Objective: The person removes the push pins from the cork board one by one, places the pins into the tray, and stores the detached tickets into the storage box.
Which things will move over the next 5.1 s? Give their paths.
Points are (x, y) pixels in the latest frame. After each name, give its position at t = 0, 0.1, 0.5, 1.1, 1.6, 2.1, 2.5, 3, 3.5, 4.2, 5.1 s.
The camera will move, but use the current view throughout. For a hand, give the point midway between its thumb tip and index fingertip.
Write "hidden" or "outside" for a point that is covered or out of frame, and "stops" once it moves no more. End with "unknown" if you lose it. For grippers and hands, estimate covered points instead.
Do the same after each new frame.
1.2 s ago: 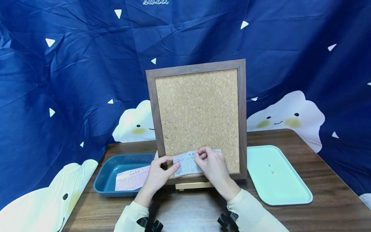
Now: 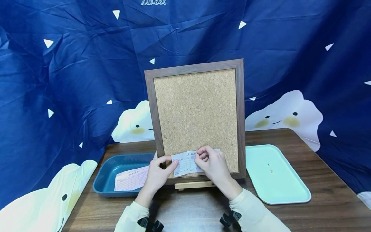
white printed ticket: (195, 162) (196, 162) (195, 161) (193, 163) (187, 162) (183, 164) (180, 163) (176, 163) (173, 163) (168, 162) (158, 165)
small push pin: (197, 153) (197, 153) (199, 153) (203, 155) (206, 156) (209, 158) (215, 158) (221, 157) (227, 156) (236, 156) (249, 156)
left hand: (182, 161) (182, 161) (182, 162) (180, 162) (172, 162) (170, 162) (167, 162) (163, 161) (160, 161) (154, 159) (144, 161)
right hand: (202, 155) (202, 156) (203, 156) (207, 158) (211, 158) (216, 158) (221, 157) (228, 156) (232, 155) (242, 156) (255, 156)

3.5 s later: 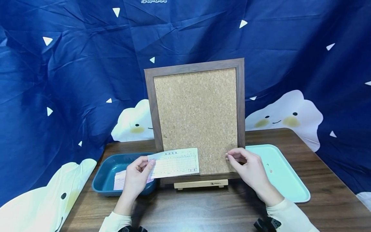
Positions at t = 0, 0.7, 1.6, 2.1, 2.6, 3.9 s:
white printed ticket: (173, 162) (167, 162) (158, 165) (152, 167) (145, 169) (129, 173)
small push pin: (227, 156) (236, 155) (249, 156) (255, 156) (262, 158) (269, 163)
left hand: (160, 160) (154, 158) (144, 160) (137, 162) (130, 164) (114, 169)
right hand: (232, 155) (242, 156) (255, 156) (260, 156) (267, 157) (276, 164)

